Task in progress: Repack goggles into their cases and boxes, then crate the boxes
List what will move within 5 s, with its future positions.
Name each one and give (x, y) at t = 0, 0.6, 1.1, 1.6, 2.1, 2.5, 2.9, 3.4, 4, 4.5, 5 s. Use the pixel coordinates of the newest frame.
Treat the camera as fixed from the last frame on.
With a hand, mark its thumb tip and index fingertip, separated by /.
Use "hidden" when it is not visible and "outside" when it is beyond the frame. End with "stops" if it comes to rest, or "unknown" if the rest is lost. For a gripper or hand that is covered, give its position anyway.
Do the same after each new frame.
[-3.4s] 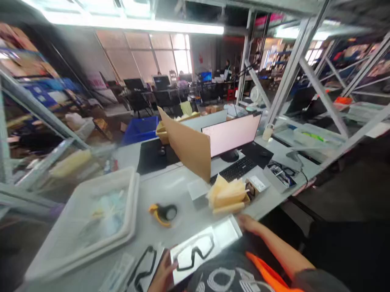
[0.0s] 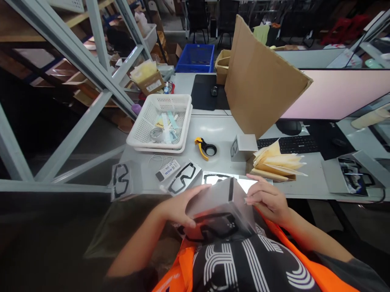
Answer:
silver slide-out goggles box with label: (218, 211) (205, 199) (211, 209) (199, 185) (201, 180) (192, 184) (190, 184) (191, 183) (191, 182) (203, 179) (203, 179)
black zippered goggles case: hidden (225, 199) (238, 211) (219, 186) (217, 180) (216, 179) (215, 177) (214, 176) (226, 161) (162, 172) (172, 173)
left hand: (196, 228)/(209, 186) (184, 216)/(192, 182) (180, 225)/(192, 191) (171, 197)/(179, 173) (182, 196)/(185, 167) (201, 191)/(203, 169) (201, 190)/(201, 169) (202, 189)/(203, 169) (201, 190)/(192, 154) (139, 174)/(155, 159) (151, 173)/(163, 163)
right hand: (250, 199)/(248, 205) (232, 231)/(232, 181) (249, 225)/(247, 204) (236, 196)/(234, 181) (230, 192)/(228, 171) (231, 184)/(235, 190) (228, 177)/(232, 186) (223, 179)/(228, 188) (251, 159)/(246, 157) (210, 176)/(215, 177) (207, 185)/(212, 180)

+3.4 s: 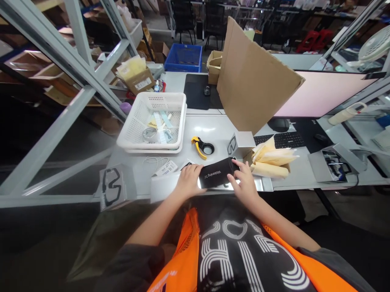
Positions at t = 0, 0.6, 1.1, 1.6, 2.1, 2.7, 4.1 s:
silver slide-out goggles box with label: (192, 183) (194, 182) (205, 177) stops
black zippered goggles case: (218, 173) (231, 157) (164, 173) (173, 174) stops
left hand: (205, 188)/(205, 168) (209, 187)/(195, 152) (141, 176)/(156, 160) (151, 175)/(163, 164) (153, 174)/(165, 164) (154, 175)/(165, 166) (155, 176)/(165, 166)
right hand: (229, 175)/(233, 183) (256, 152)/(250, 151) (213, 174)/(218, 175) (208, 184)/(213, 178) (207, 183)/(207, 177) (219, 183)/(216, 180) (213, 179)/(214, 175)

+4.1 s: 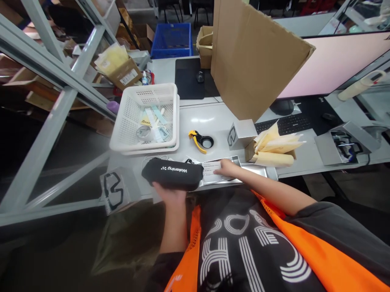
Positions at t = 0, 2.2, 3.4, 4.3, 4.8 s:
silver slide-out goggles box with label: (208, 173) (208, 173) (208, 173) (208, 173) (201, 178)
black zippered goggles case: (173, 174) (282, 183) (257, 173) (255, 178) (250, 179)
right hand: (214, 173)/(214, 169) (307, 176)/(282, 162) (265, 172)/(269, 174) (259, 177)/(263, 178) (225, 173)/(226, 147)

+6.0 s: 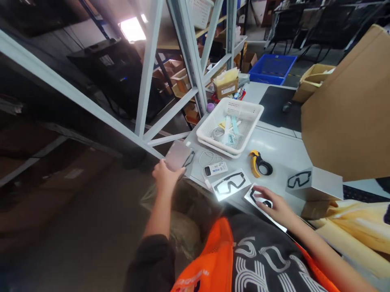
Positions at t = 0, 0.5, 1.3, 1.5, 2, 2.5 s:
silver slide-out goggles box with label: (177, 156) (178, 154) (197, 152) stops
silver slide-out box with goggles print: (266, 207) (268, 206) (276, 219) (279, 222) (277, 219) (277, 216)
black zippered goggles case: hidden (303, 229) (313, 248) (315, 254) (312, 241) hidden
left hand: (184, 169)/(167, 159) (202, 162)/(188, 148) (257, 208)/(273, 199) (258, 209)/(275, 202) (260, 211)/(274, 201) (262, 216)/(270, 200)
right hand: (256, 201)/(253, 187) (300, 237)/(298, 221) (312, 264)/(338, 247) (322, 266)/(343, 260) (303, 239)/(315, 231) (290, 234)/(295, 211)

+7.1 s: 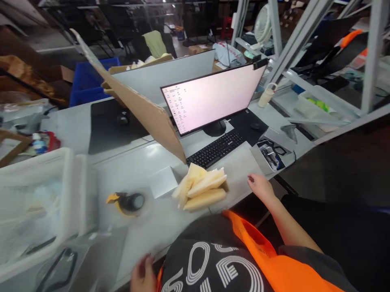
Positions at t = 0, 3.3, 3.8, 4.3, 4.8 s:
cardboard sheet with product labels: (143, 109) (141, 186) (135, 195) (141, 194) (152, 199)
black-framed clear goggles: (268, 151) hidden hidden hidden (149, 288)
left hand: (150, 253)/(149, 252) outside outside outside outside

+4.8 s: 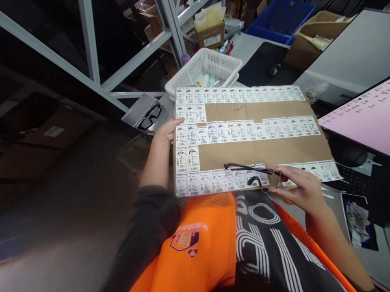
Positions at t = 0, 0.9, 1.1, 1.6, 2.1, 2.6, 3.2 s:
cardboard sheet with product labels: (250, 138) (239, 141) (239, 139) (244, 137) (250, 134) (248, 131) (250, 130)
black-framed clear goggles: (255, 174) (253, 176) (252, 176) (252, 173) (272, 147) (267, 147) (266, 149)
right hand: (270, 187)/(270, 171) (268, 189)/(270, 168) (268, 188)/(269, 169) (271, 185)/(271, 167) (278, 160)/(275, 153) stops

